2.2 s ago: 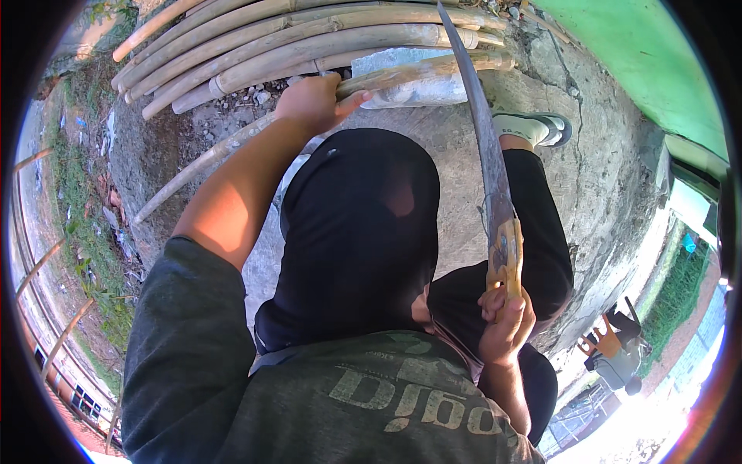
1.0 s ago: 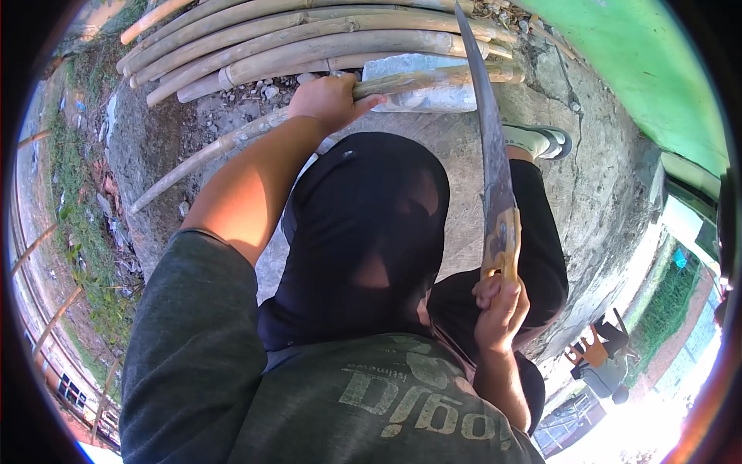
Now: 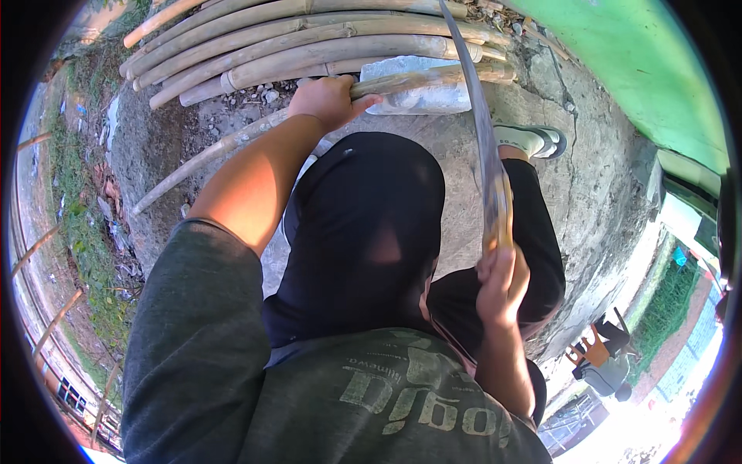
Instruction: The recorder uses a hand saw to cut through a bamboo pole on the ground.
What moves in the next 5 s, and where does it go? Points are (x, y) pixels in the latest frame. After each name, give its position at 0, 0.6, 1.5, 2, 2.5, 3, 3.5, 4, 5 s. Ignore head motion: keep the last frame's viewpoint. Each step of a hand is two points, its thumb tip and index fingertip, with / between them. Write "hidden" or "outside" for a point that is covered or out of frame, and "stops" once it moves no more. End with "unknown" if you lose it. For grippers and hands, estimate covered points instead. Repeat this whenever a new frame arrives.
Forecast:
hand saw with wooden handle: (487, 145) (495, 169) (519, 150) (539, 152) (540, 142) (512, 154) (503, 150) (494, 161) (491, 152)
long thin bamboo pole: (364, 89) (368, 89) (365, 78) (358, 70) (352, 73) (360, 86) (364, 90) (364, 92) (363, 82)
left hand: (379, 97)/(344, 91) (384, 97)/(347, 89) (366, 93)/(332, 80) (354, 84)/(319, 74) (352, 87)/(318, 81) (369, 96)/(333, 88) (379, 100)/(342, 91) (379, 102)/(342, 92) (380, 94)/(346, 88)
right hand: (514, 238)/(489, 252) (524, 266)/(493, 281) (521, 240)/(505, 249) (515, 240)/(490, 238) (520, 234)/(495, 240) (530, 261)/(502, 266) (532, 256)/(504, 264) (522, 267)/(495, 278) (509, 251)/(491, 259)

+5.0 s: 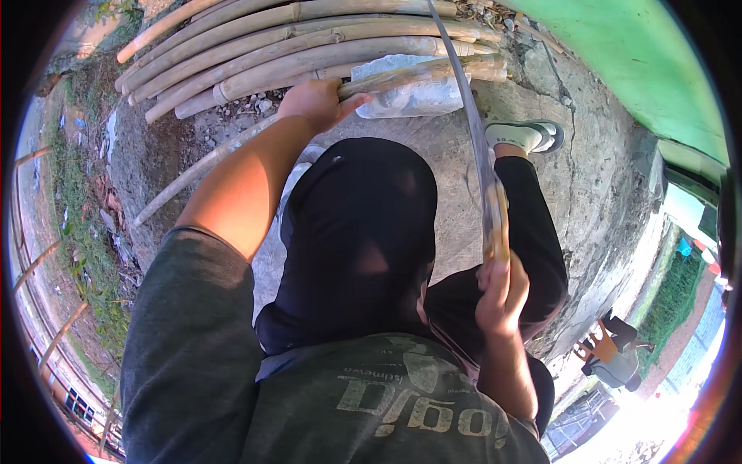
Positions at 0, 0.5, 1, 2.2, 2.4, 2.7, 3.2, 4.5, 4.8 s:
hand saw with wooden handle: (482, 151) (482, 148) (478, 148) (481, 190) (463, 97) (477, 192) (478, 192) (466, 98) (469, 97)
right hand: (506, 251)/(488, 261) (502, 244)/(486, 258) (496, 243)/(484, 257) (485, 293)/(482, 298) (480, 192)/(475, 212) (489, 289)/(477, 287) (487, 300)/(476, 295) (487, 181)/(477, 208) (491, 183)/(477, 208)

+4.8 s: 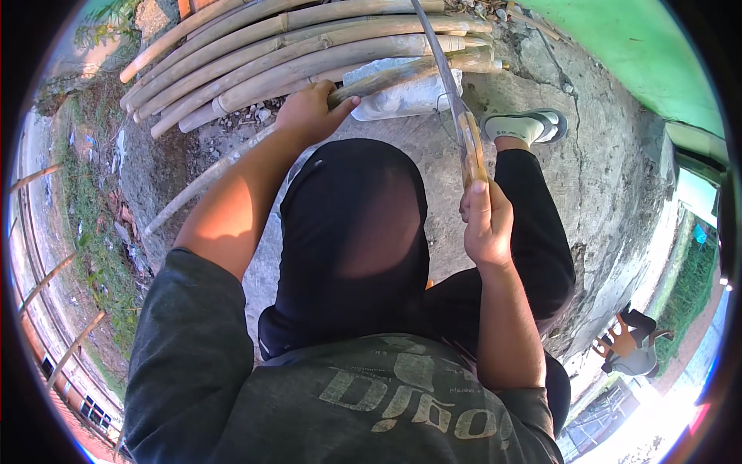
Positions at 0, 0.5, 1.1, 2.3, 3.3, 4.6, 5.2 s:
hand saw with wooden handle: (452, 90) (478, 126) (475, 153) (463, 152) (467, 167) (449, 87) (452, 75)
right hand: (481, 177)/(470, 203) (523, 237)/(495, 247) (518, 263)/(492, 276) (493, 250)/(480, 270) (482, 265)/(478, 275) (477, 184)/(469, 206) (494, 167)/(480, 195)

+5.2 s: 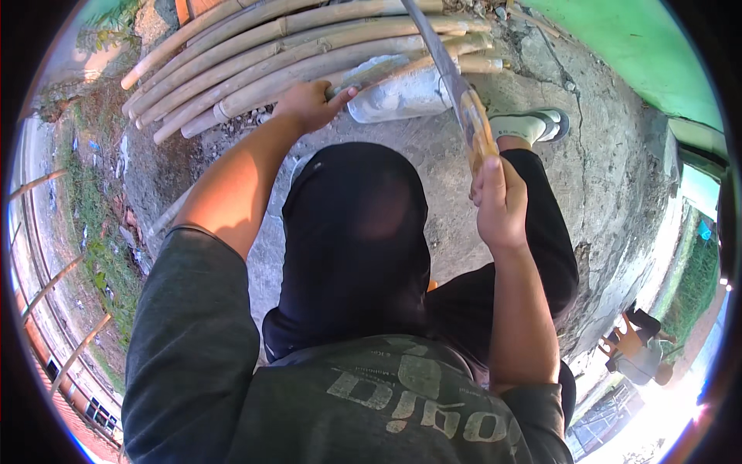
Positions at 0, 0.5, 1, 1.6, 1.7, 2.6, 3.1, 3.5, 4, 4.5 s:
hand saw with wooden handle: (450, 75) (437, 74) (439, 79) (450, 95) (458, 136) (444, 69) (476, 154) (446, 97) (442, 76) (447, 97)
right hand: (494, 169)/(480, 197) (459, 166)/(453, 185) (462, 156)/(450, 179) (482, 183)/(467, 206) (489, 233)/(469, 243) (489, 151)/(475, 182) (525, 270)/(499, 288) (482, 197)/(467, 223) (489, 173)/(474, 209) (489, 192)/(473, 224)

